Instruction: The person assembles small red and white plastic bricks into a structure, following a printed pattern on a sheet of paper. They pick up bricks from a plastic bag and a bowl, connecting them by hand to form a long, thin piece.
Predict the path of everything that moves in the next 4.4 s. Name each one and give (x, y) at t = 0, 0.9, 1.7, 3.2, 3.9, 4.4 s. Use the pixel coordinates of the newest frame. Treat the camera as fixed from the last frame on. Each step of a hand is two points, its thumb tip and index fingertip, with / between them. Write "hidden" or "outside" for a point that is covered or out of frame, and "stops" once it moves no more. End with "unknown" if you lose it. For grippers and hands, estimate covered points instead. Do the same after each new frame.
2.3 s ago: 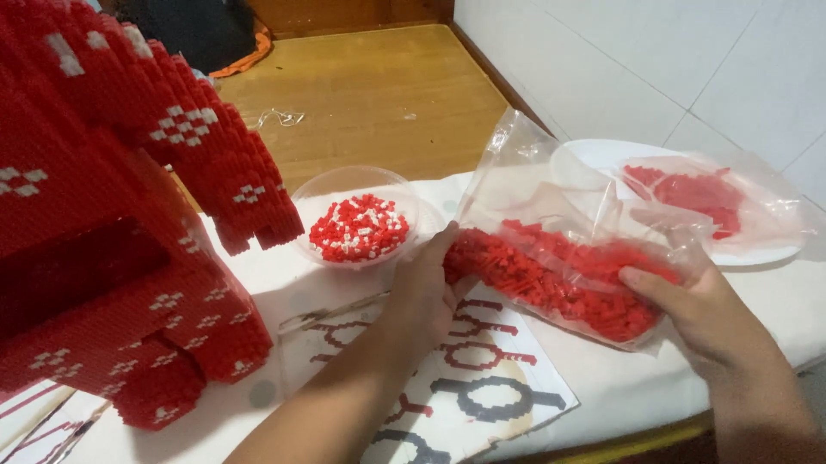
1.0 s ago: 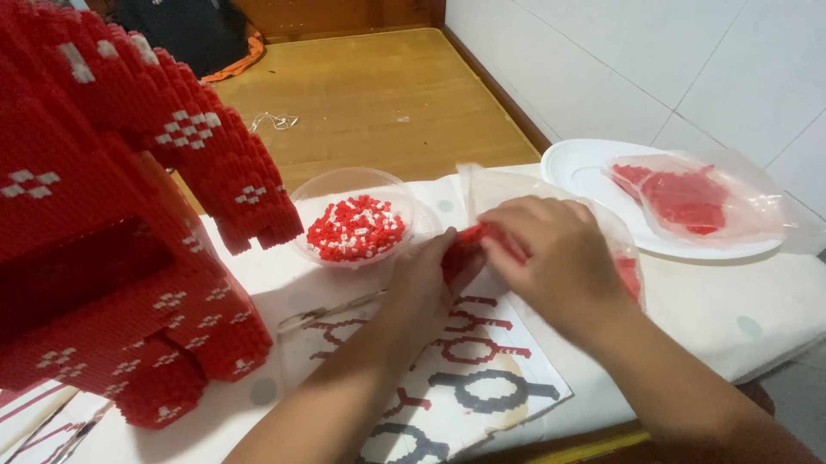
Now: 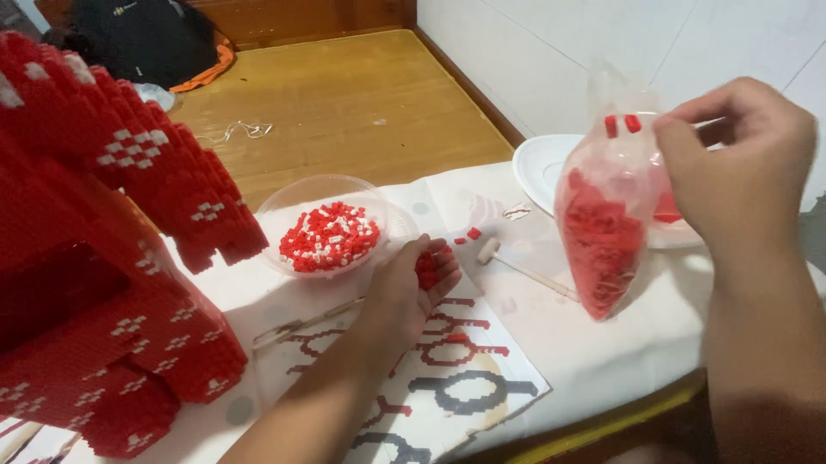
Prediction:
clear plastic bag of red bricks: (604, 219) (589, 227) (588, 229) (585, 151) (544, 134) (525, 150)
handful of red bricks: (432, 264) (438, 274) (440, 267) (448, 277) stops
left hand: (428, 240)/(442, 246) (439, 246)/(458, 254) (460, 256)/(459, 283) (442, 240)/(458, 254) (441, 239)/(454, 246) (462, 241)/(469, 246)
right hand: (673, 123)/(673, 130) (612, 142)/(581, 126) (589, 184)/(614, 133) (604, 145)/(602, 137) (518, 147)/(573, 69) (526, 184)/(538, 126)

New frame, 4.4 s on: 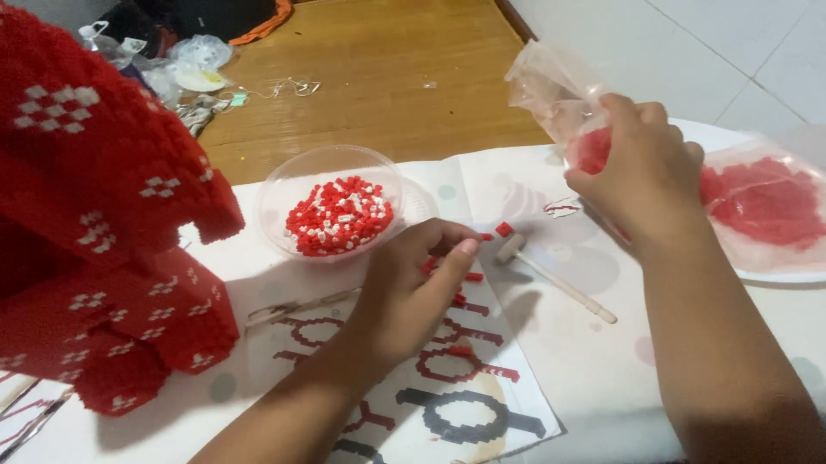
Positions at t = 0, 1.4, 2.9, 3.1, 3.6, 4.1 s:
clear plastic bag of red bricks: (578, 131) (605, 161) stops
long thin red and white brick assembly: hidden (392, 315) (394, 315) (405, 315) (411, 316) (413, 316)
handful of red bricks: (454, 286) (415, 258) (489, 224) (471, 225) stops
left hand: (469, 245)/(479, 251) (381, 367)/(364, 343) (386, 367)/(374, 340) (392, 363)/(383, 337) (398, 367)/(367, 346) (392, 354)/(377, 330)
right hand: (574, 175)/(601, 102) (414, 396)/(402, 328) (552, 268)/(521, 296) (527, 267)/(508, 286) (507, 263)/(515, 261) (508, 256)/(510, 255)

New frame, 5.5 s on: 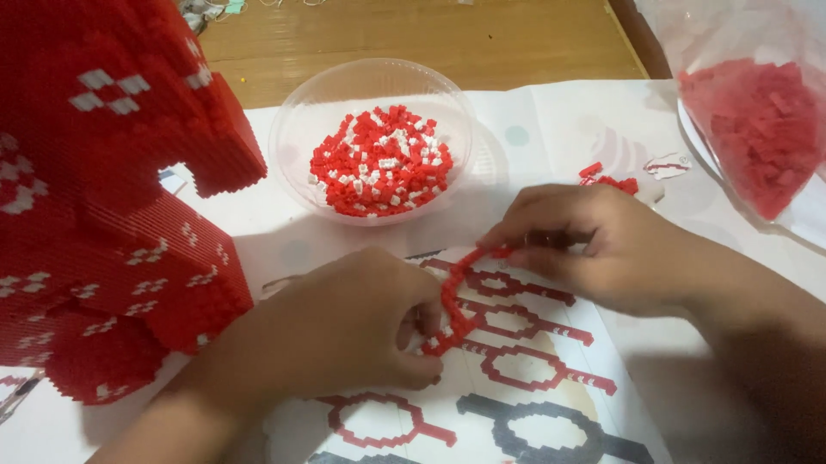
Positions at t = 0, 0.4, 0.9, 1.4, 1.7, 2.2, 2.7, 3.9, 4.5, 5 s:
long thin red and white brick assembly: (456, 309) (471, 331) (474, 321) (481, 339) (478, 377) (473, 367) (453, 352) (459, 352) (451, 314) (487, 310)
small red brick: (501, 251) (506, 254) (505, 259) (505, 278) (508, 279) (498, 307) (507, 296) (501, 277) (502, 304) hidden
left hand: (432, 370)/(418, 351) (421, 377)/(414, 360) (440, 366)/(425, 358) (425, 362)/(440, 353) (431, 352)/(456, 349) (442, 350)/(436, 339) (416, 304)/(452, 302) (459, 348)/(442, 292) (415, 328)/(450, 288) (474, 335)/(517, 302)
right hand: (515, 253)/(483, 251) (519, 258)/(496, 251) (520, 262)/(499, 259) (518, 276)/(497, 283) (522, 281)/(508, 284) (512, 297)/(490, 301) (528, 286)/(502, 291) (515, 280)/(501, 284) (513, 311)/(493, 299) (554, 305)/(538, 299)

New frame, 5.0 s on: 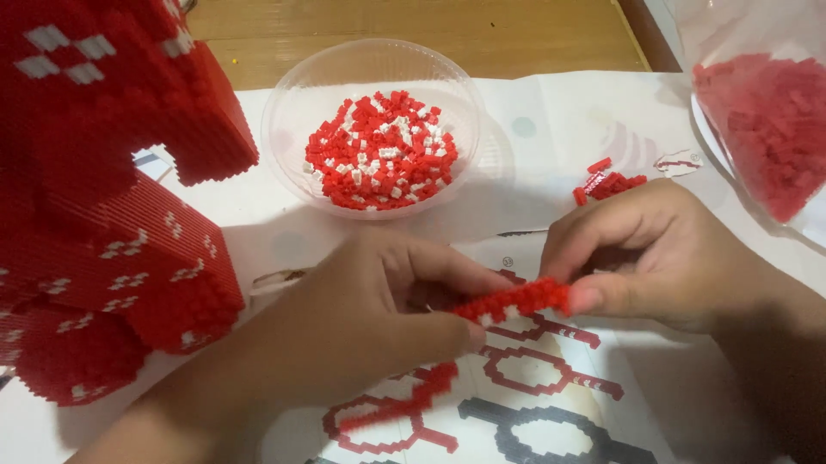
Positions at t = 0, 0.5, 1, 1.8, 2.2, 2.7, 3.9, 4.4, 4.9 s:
long thin red and white brick assembly: (497, 309) (494, 299) (489, 281) (480, 304) (480, 284) (496, 182) (442, 257) (469, 316) (467, 288)
left hand: (485, 336)/(528, 301) (494, 318)/(513, 302) (500, 300)/(491, 298) (471, 251)/(500, 304) (464, 268)/(475, 257) (466, 238)/(472, 187) (494, 326)/(461, 274) (573, 283)/(546, 234) (494, 326)/(500, 287)
right hand: (570, 306)/(550, 298) (548, 295)/(540, 300) (523, 269)/(530, 266) (558, 250)/(549, 250) (580, 271)/(576, 273) (529, 307)/(523, 298) (521, 290)/(506, 289) (517, 291)/(502, 288) (517, 286)/(505, 279)

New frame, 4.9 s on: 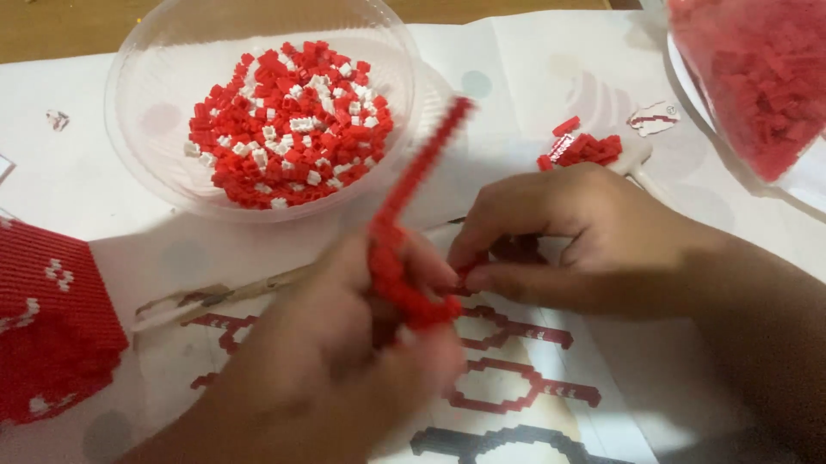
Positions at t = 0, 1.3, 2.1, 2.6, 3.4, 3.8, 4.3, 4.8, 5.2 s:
long thin red and white brick assembly: (407, 296) (406, 263) (403, 257) (406, 257) (406, 247) (411, 275) (407, 279) (403, 283) (389, 299)
small red brick: (466, 273) (459, 254) (463, 244) (464, 245) (469, 220) (463, 229) (463, 229) (451, 234) (452, 266)
left hand: (442, 346)/(449, 290) (408, 274)/(444, 275) (410, 275)/(440, 273) (417, 279)/(449, 284) (422, 280)/(448, 234) (455, 317)/(456, 248) (455, 322)/(458, 237) (452, 316)/(452, 253) (450, 312)/(444, 294)
right hand: (472, 284)/(457, 274) (465, 276)/(454, 238) (464, 269)/(467, 241) (467, 271)/(477, 241) (490, 238)/(478, 211) (474, 251)/(473, 231) (476, 259)/(474, 230) (456, 260)/(456, 238) (466, 284)/(456, 272)

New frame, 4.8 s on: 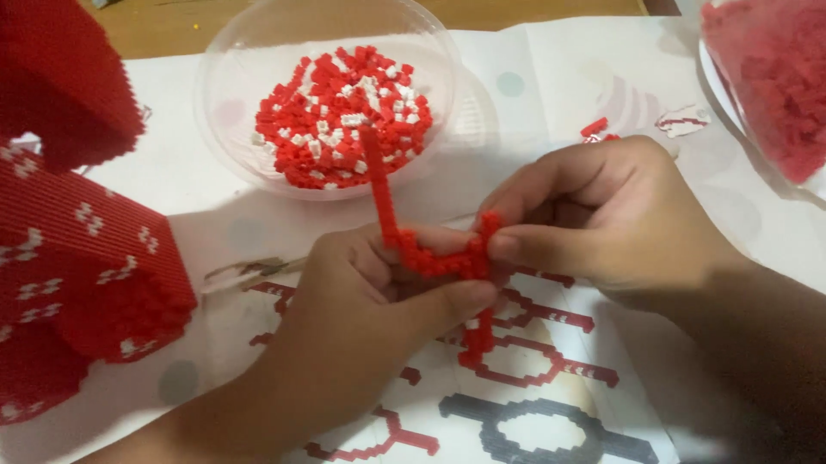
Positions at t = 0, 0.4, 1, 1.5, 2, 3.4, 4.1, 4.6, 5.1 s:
long thin red and white brick assembly: (445, 264) (435, 275) (417, 280) (399, 247) (378, 248) (383, 251) (376, 258) (403, 260) (412, 264)
small red brick: (490, 222) (493, 247) (485, 258) (526, 140) hidden hidden hidden hidden hidden
left hand: (491, 292)/(490, 240) (489, 289)/(482, 275) (484, 292)/(473, 295) (463, 251)/(460, 249) (432, 267)/(441, 296) (448, 239)/(457, 265) (438, 256)/(442, 257) (460, 257)/(468, 231) (472, 267)/(475, 223)
right hand: (494, 245)/(494, 226) (506, 263)/(496, 253) (477, 272)/(489, 267) (527, 137)/(537, 134) (409, 93)/(405, 97) (481, 268)/(455, 274) (473, 309)/(455, 297) (507, 262)/(509, 227) (500, 256)/(505, 228)

